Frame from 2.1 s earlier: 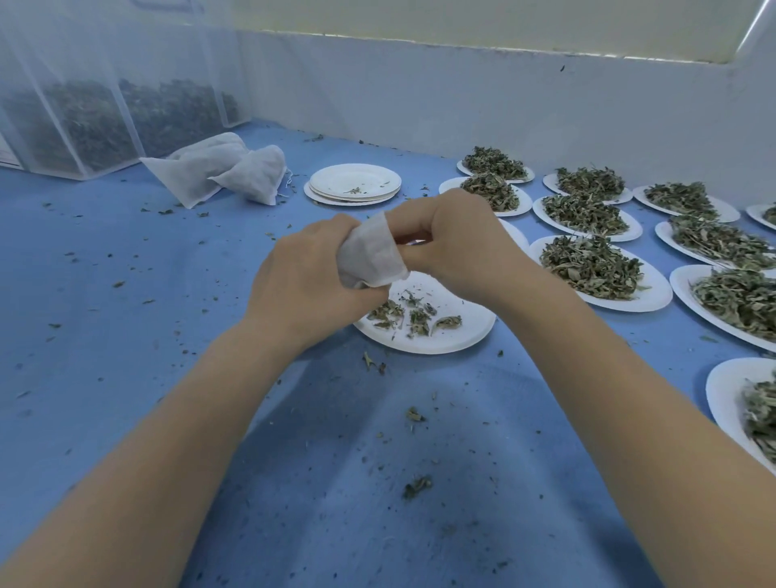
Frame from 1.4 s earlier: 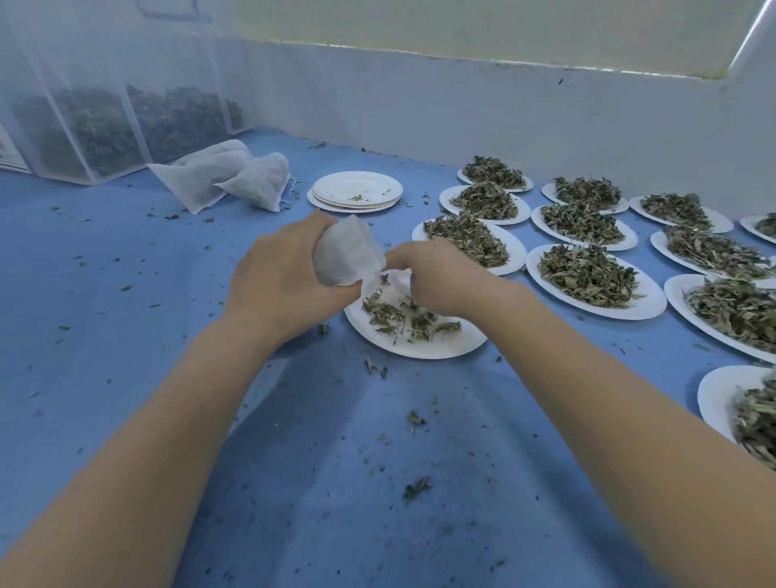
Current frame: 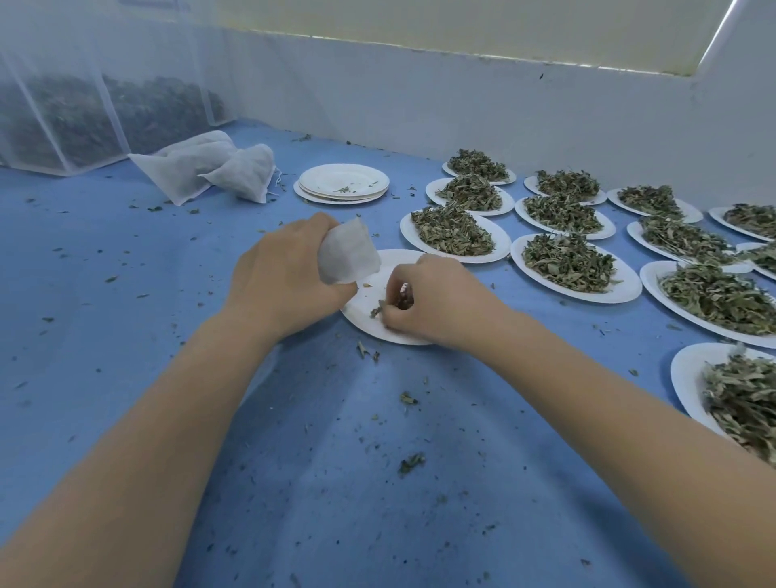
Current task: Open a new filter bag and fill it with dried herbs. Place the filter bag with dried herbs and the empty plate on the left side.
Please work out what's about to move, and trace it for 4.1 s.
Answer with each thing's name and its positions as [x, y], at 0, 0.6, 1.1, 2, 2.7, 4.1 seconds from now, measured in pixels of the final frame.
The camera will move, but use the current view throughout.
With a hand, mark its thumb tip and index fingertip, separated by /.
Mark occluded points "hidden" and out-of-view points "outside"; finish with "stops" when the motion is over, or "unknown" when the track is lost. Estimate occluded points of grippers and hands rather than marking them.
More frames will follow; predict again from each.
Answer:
white filter bag: [346, 253] [354, 263] [343, 236] [335, 238] [308, 221] [251, 133]
white paper plate: [400, 297] [400, 297] [400, 297] [400, 297] [393, 298] [335, 152]
pinch of dried herbs: [401, 299] [385, 247] hidden hidden hidden hidden
left hand: [352, 276]/[338, 235] [361, 284]/[351, 240] [378, 258]/[356, 225] [366, 266]/[338, 243] [332, 251]/[303, 255] [260, 154]/[247, 133]
right hand: [378, 302]/[386, 294] [388, 256]/[380, 260] [361, 244]/[338, 227] [379, 204]/[352, 175] [353, 340]/[444, 251] [309, 169]/[349, 153]

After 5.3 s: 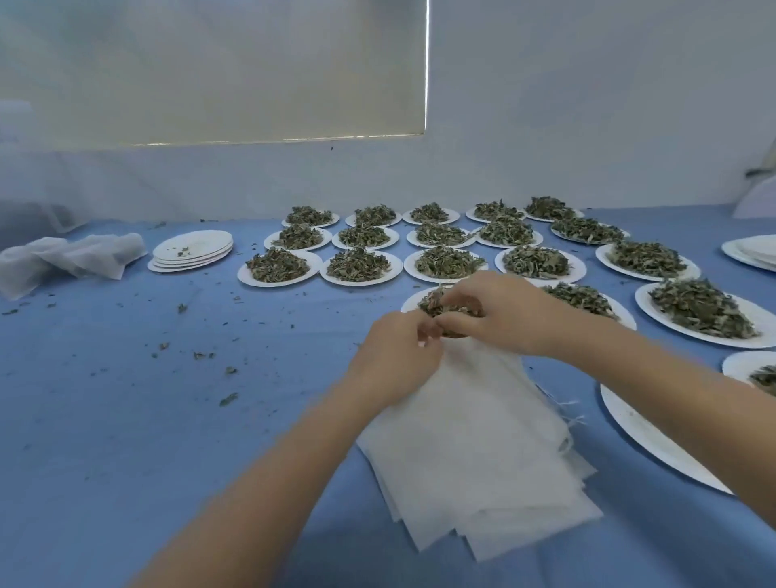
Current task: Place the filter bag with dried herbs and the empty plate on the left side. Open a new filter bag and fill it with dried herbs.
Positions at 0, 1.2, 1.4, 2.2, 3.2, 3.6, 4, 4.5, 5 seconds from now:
white filter bag: [458, 406] [367, 311] [333, 304] [353, 263] [332, 265] [337, 289] [353, 309] [367, 308] [365, 302]
pinch of dried herbs: hidden hidden hidden hidden hidden hidden hidden [437, 299] [424, 279]
left hand: [431, 336]/[444, 334] [370, 231]/[370, 242] [325, 216]/[332, 231] [354, 221]/[358, 222] [377, 297]/[377, 238] [362, 302]/[369, 260] [379, 321]/[379, 283] [402, 315]/[392, 278] [399, 308]/[389, 270]
right hand: [431, 316]/[438, 319] [384, 253]/[394, 241] [348, 241]/[351, 233] [340, 258]/[359, 263] [392, 241]/[353, 242] [363, 227]/[330, 275] [430, 282]/[432, 290] [429, 302]/[434, 294] [433, 271]/[431, 276]

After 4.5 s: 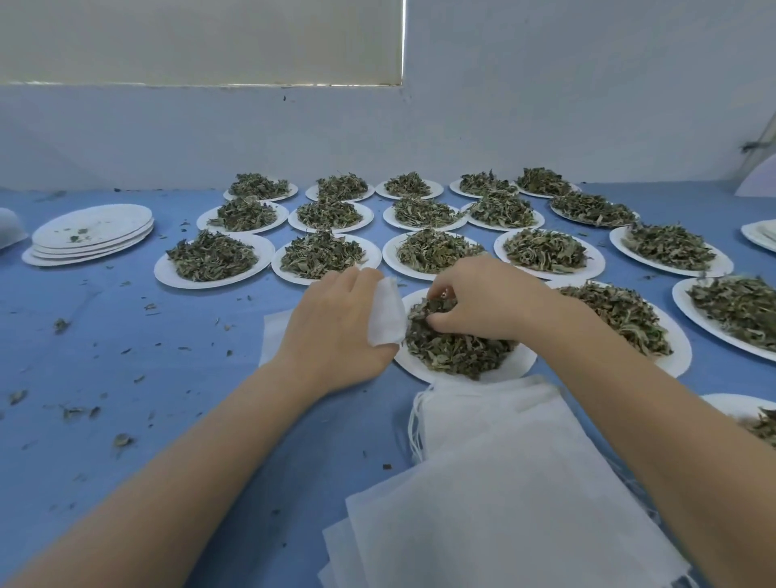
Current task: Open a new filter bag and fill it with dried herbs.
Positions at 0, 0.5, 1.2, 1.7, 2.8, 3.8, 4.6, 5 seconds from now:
white filter bag: [337, 324] [334, 316] [348, 314] [351, 309] [341, 317] [358, 313] [342, 307] [341, 309]
pinch of dried herbs: [434, 309] [418, 284] [411, 281] [405, 279] hidden hidden hidden hidden
left hand: [387, 333]/[372, 281] [383, 323]/[368, 269] [404, 313]/[387, 270] [400, 302]/[385, 259] [374, 329]/[371, 284] [397, 321]/[382, 273] [385, 308]/[371, 270] [384, 309]/[371, 271]
right hand: [425, 314]/[428, 300] [433, 274]/[429, 280] [407, 296]/[401, 264] [408, 285]/[397, 266] [428, 324]/[420, 319] [391, 301]/[381, 301] [419, 348]/[394, 295] [415, 346]/[397, 330]

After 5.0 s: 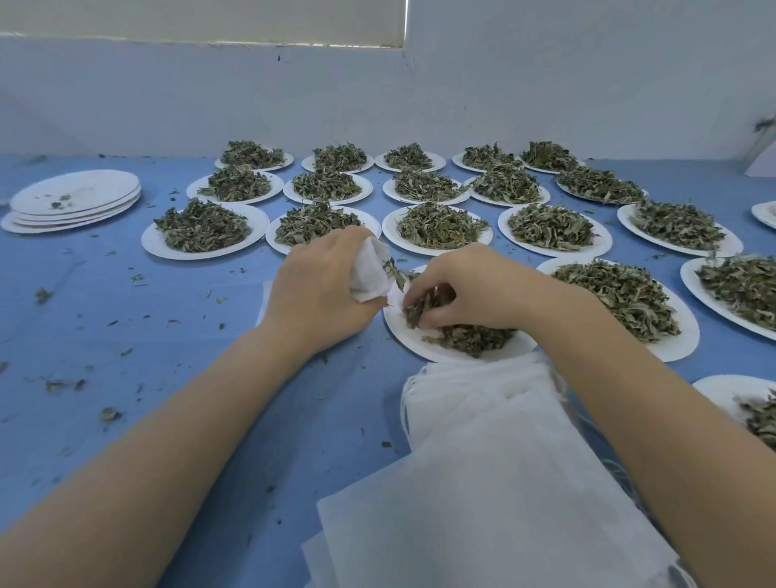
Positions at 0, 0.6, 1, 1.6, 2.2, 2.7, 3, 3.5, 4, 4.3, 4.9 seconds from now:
white filter bag: [339, 282] [355, 294] [355, 286] [359, 274] [351, 282] [349, 282] [344, 284] [366, 278] [389, 272] [376, 282] [355, 286]
pinch of dried herbs: hidden hidden hidden hidden hidden [412, 307] [434, 267] hidden hidden hidden hidden
left hand: [384, 283]/[371, 243] [397, 304]/[389, 258] [404, 289]/[388, 235] [406, 268]/[383, 229] [397, 282]/[379, 237] [389, 284]/[375, 234] [389, 288]/[373, 232] [404, 281]/[384, 247] [432, 277]/[417, 236] [427, 284]/[413, 232] [405, 290]/[387, 245]
right hand: [415, 322]/[397, 306] [406, 289]/[392, 275] [400, 274]/[393, 248] [404, 283]/[398, 235] [407, 321]/[407, 294] [411, 311]/[395, 297] [443, 267]/[425, 260] [398, 266]/[385, 247] [415, 250]/[405, 257] [409, 271]/[402, 272] [442, 303]/[431, 299]

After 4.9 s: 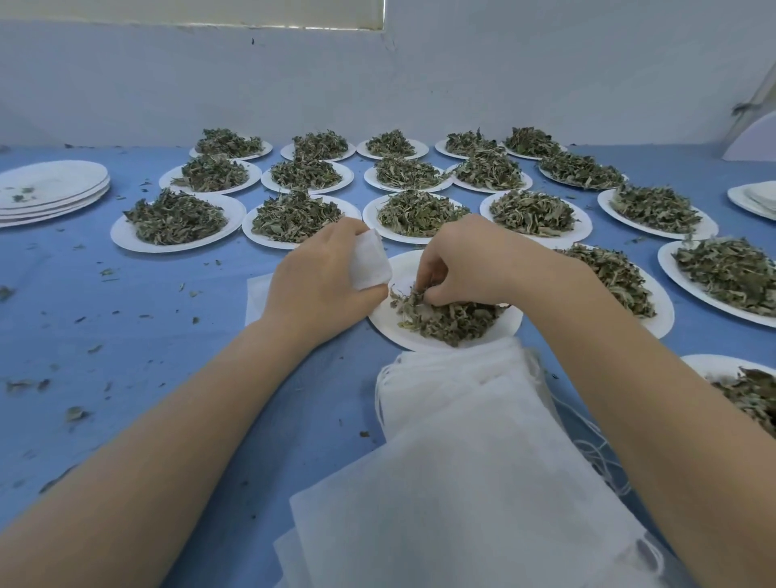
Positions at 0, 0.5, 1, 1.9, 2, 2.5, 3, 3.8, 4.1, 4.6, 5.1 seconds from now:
white filter bag: [333, 275] [332, 278] [350, 272] [346, 263] [346, 264] [354, 266] [353, 265] [379, 249] [379, 259] [372, 252] [366, 251]
pinch of dried herbs: [418, 299] [429, 259] [419, 247] [398, 223] [402, 225] [401, 231] hidden hidden hidden hidden hidden
left hand: [384, 279]/[365, 233] [374, 285]/[363, 236] [386, 280]/[371, 227] [386, 261]/[367, 215] [390, 263]/[369, 215] [403, 261]/[372, 215] [400, 257]/[375, 219] [408, 285]/[385, 212] [385, 284]/[378, 237] [367, 282]/[358, 231] [364, 281]/[352, 231]
right hand: [422, 291]/[412, 287] [420, 252]/[411, 241] [381, 252]/[367, 239] [404, 228]/[394, 229] [418, 233]/[388, 222] [397, 241]/[395, 225] [390, 246]/[363, 249] [407, 229]/[377, 223] [395, 256]/[372, 262] [436, 260]/[455, 287] [392, 285]/[398, 273]

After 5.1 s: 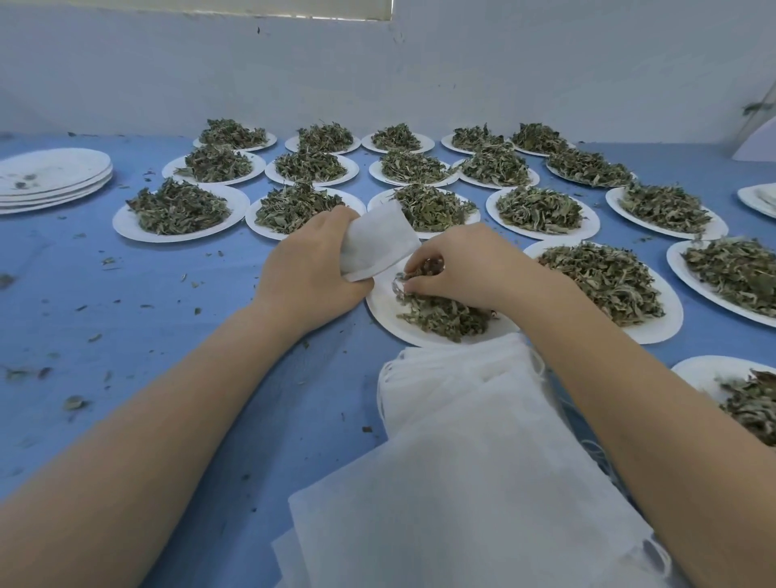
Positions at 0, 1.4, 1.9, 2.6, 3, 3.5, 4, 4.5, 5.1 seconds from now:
white filter bag: [371, 245] [385, 251] [366, 227] [384, 244] [386, 243] [375, 240] [375, 246] [380, 251] [400, 249]
pinch of dried herbs: hidden [449, 312] [449, 312] [449, 312] [449, 312] [448, 316] [459, 264] [431, 229] hidden
left hand: [369, 275]/[357, 224] [369, 277]/[367, 227] [363, 254]/[344, 200] [366, 269]/[360, 218] [379, 273]/[370, 218] [368, 272]/[358, 214] [368, 276]/[359, 222] [365, 282]/[359, 228] [390, 280]/[381, 216]
right hand: [397, 280]/[403, 268] [415, 239]/[414, 217] [400, 228]/[407, 204] [410, 230]/[399, 219] [401, 240]/[382, 218] [430, 300]/[446, 288] [461, 270]/[460, 277] [426, 251]/[430, 216] [418, 233]/[394, 222]

